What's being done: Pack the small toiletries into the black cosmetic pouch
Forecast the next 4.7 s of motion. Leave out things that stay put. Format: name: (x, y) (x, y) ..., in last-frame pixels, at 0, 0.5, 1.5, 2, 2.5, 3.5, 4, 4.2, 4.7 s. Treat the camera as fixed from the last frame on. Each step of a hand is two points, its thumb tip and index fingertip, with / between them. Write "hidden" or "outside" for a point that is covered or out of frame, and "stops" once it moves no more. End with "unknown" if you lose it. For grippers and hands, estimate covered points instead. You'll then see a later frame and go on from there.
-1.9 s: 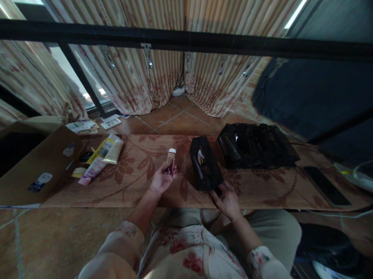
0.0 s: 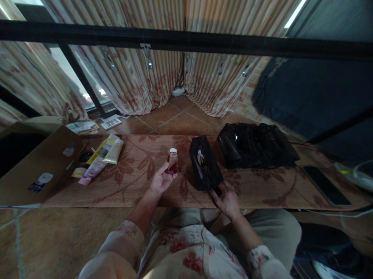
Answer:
left hand: (169, 164)/(171, 162) (171, 166)/(172, 161) (175, 168)/(174, 165) (175, 168)/(174, 165) (175, 168)/(175, 164) (169, 162)/(173, 162) stops

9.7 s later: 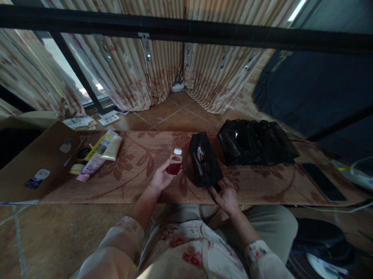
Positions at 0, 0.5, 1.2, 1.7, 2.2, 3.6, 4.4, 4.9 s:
small clear bottle of red liquid with white cap: (175, 163) (175, 162) (176, 161) (177, 160) (177, 161) (211, 147) (204, 160) (206, 159)
left hand: (170, 160)/(176, 159) (168, 159)/(176, 159) (169, 161)/(178, 159) (171, 162)/(178, 159) (175, 167)/(176, 160) (210, 148)/(204, 140) (202, 159)/(200, 147) (200, 152)/(201, 141)

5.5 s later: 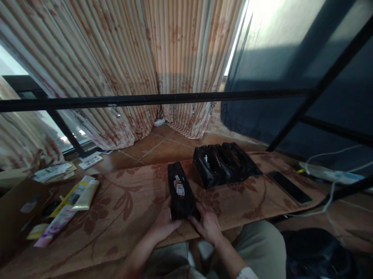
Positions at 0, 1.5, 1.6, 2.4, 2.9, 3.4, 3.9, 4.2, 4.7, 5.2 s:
black mesh cosmetic pouch: (181, 193) (180, 183) stops
left hand: (178, 221)/(180, 194) (177, 208)/(176, 190) (177, 209)/(176, 190) (177, 206)/(175, 191) (178, 205)/(175, 190) (177, 205)/(176, 193) (177, 206)/(176, 195) (177, 206)/(175, 193) (175, 207)/(175, 198) (177, 206)/(175, 201)
right hand: (191, 217)/(191, 204) (180, 208)/(182, 213) (180, 209)/(182, 216) (179, 211)/(181, 221) (178, 207)/(179, 217) (177, 197)/(175, 206) (178, 180)/(173, 187) (190, 199)/(187, 208) (190, 211)/(188, 206) (192, 207)/(188, 206)

